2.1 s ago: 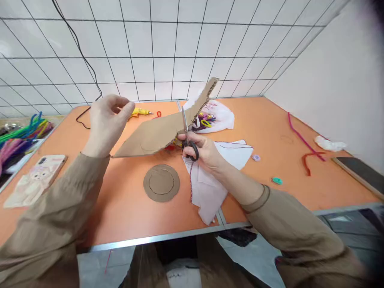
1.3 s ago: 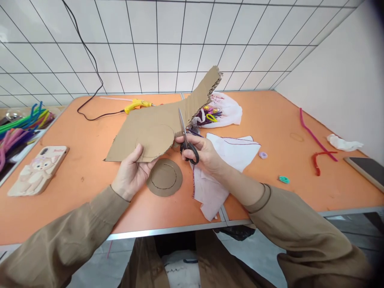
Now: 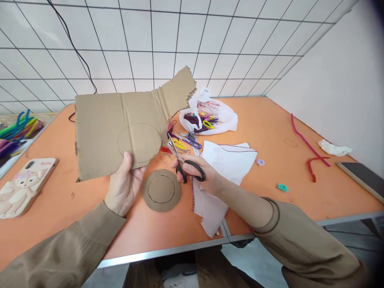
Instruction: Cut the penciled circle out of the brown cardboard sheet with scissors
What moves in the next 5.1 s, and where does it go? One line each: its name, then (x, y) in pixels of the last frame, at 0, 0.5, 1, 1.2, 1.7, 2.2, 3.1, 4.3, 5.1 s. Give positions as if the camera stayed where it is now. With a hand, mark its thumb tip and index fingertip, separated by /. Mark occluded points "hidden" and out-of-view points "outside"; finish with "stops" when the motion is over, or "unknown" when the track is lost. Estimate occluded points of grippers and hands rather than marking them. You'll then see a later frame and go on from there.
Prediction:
brown cardboard sheet with penciled circle: (132, 126) (148, 133) (146, 138) (145, 137) (147, 141) (145, 142) (145, 138) (136, 134) (145, 135)
left hand: (129, 149)/(127, 134) (143, 157)/(142, 143) (149, 162)/(145, 145) (148, 164)/(144, 146) (150, 166)/(144, 149) (150, 167)/(152, 152) (144, 165)/(140, 149) (134, 159)/(129, 146) (144, 167)/(138, 149)
right hand: (181, 165)/(175, 168) (184, 160)/(177, 168) (181, 161)/(180, 175) (183, 159)/(177, 167) (182, 162)/(181, 171) (184, 161)/(180, 173) (183, 163)/(184, 175) (186, 173)/(177, 172) (187, 168)/(177, 169)

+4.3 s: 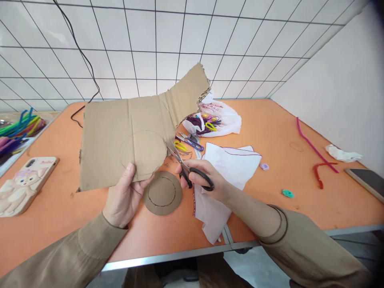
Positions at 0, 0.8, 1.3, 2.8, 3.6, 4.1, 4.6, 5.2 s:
brown cardboard sheet with penciled circle: (137, 134) (146, 136) (147, 133) (136, 132) (138, 132) (132, 128) (132, 130) (136, 132)
left hand: (134, 160)/(130, 147) (145, 169)/(139, 150) (144, 169)/(137, 149) (133, 161)/(130, 147) (138, 163)/(133, 147) (138, 164)/(131, 146) (137, 163)/(132, 147) (136, 163)/(134, 148)
right hand: (188, 176)/(179, 175) (189, 171)/(179, 172) (189, 174)/(180, 174) (190, 180)/(177, 177) (193, 179)/(176, 176) (187, 183)/(176, 177) (182, 182)/(178, 178) (193, 177)/(181, 178)

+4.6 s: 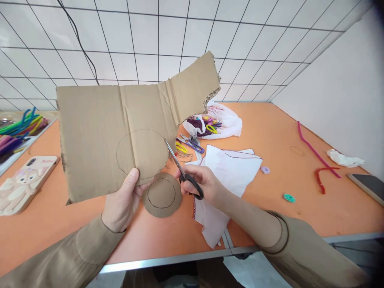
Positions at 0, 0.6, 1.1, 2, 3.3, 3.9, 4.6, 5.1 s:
brown cardboard sheet with penciled circle: (133, 130) (137, 133) (135, 133) (133, 135) (131, 139) (136, 132) (145, 139) (145, 130)
left hand: (137, 163)/(133, 147) (136, 163)/(135, 149) (142, 166)/(139, 149) (141, 168)/(138, 153) (146, 168)/(154, 163) (142, 164)/(139, 148) (139, 161)/(139, 148) (130, 159)/(132, 144)
right hand: (182, 183)/(178, 180) (193, 179)/(181, 179) (191, 178)/(177, 179) (184, 178)/(179, 177) (187, 174)/(177, 177) (180, 178)/(175, 177) (188, 175)/(176, 177) (186, 182)/(174, 178)

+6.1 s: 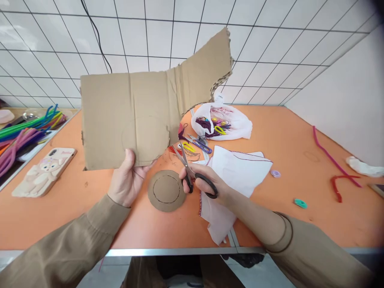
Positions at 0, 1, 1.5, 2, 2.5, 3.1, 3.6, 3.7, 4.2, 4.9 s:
brown cardboard sheet with penciled circle: (144, 114) (150, 129) (162, 132) (163, 135) (163, 137) (163, 139) (162, 139) stops
black-handled scissors: (189, 169) (188, 168) (193, 162) (196, 159) (196, 159) (193, 160) (194, 159) (194, 161) stops
left hand: (129, 146)/(132, 132) (141, 151)/(142, 138) (153, 156)/(159, 144) (156, 159)/(155, 146) (161, 164)/(153, 149) (159, 160)/(159, 149) (157, 161)/(151, 148) (154, 160)/(150, 148) (158, 162)/(148, 147) (160, 163)/(152, 149)
right hand: (196, 181)/(183, 180) (192, 171)/(179, 175) (195, 165)/(188, 174) (196, 160)/(195, 175) (198, 160)/(194, 175) (193, 160)/(191, 172) (196, 161)/(191, 172) (197, 161)/(188, 168) (194, 160)/(189, 172) (190, 162)/(189, 171)

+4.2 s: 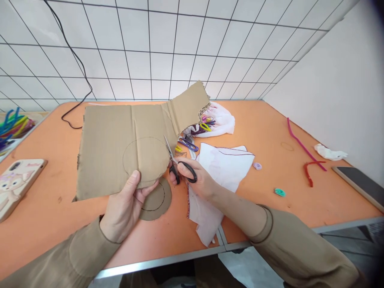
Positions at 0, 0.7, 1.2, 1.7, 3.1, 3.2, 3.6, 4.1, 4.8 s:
brown cardboard sheet with penciled circle: (140, 143) (142, 145) (143, 145) (143, 146) (143, 146) (143, 146) (144, 147) (134, 132) (129, 132)
black-handled scissors: (176, 162) (174, 165) (177, 163) (177, 164) (177, 163) (177, 163) (180, 164) (174, 168) (172, 173)
left hand: (139, 168)/(130, 152) (141, 169)/(134, 153) (142, 169)/(133, 153) (141, 170)/(131, 153) (143, 172)/(135, 156) (143, 171)/(136, 155) (142, 171)/(136, 155) (130, 162)/(127, 147) (112, 159)/(111, 141)
right hand: (176, 163)/(173, 176) (172, 166)/(174, 174) (176, 165)/(179, 175) (177, 165)/(178, 175) (178, 164)/(178, 175) (177, 164)/(178, 174) (177, 164)/(185, 178) (178, 172)/(165, 174) (180, 183)/(164, 179)

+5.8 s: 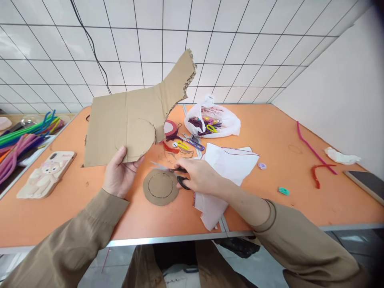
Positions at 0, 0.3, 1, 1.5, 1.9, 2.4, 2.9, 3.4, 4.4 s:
brown cardboard sheet with penciled circle: (135, 122) (153, 126) (152, 125) (148, 124) (162, 116) (170, 137) (175, 133) (175, 138) (176, 134)
black-handled scissors: (175, 173) (173, 181) (187, 165) (166, 177) (167, 177) (173, 188) (173, 188) (176, 180) (173, 187)
left hand: (126, 147)/(126, 134) (138, 151)/(141, 140) (139, 150)/(141, 140) (135, 150)/(138, 139) (140, 152)/(138, 137) (155, 157)/(155, 146) (157, 157)/(155, 143) (156, 158)/(158, 147) (154, 159)/(160, 155)
right hand: (180, 182)/(175, 170) (181, 184)/(171, 176) (181, 175)/(179, 154) (175, 186)/(174, 181) (178, 183)/(174, 174) (174, 184)/(168, 175) (176, 185)/(174, 181) (174, 182)/(177, 185) (174, 186)/(164, 186)

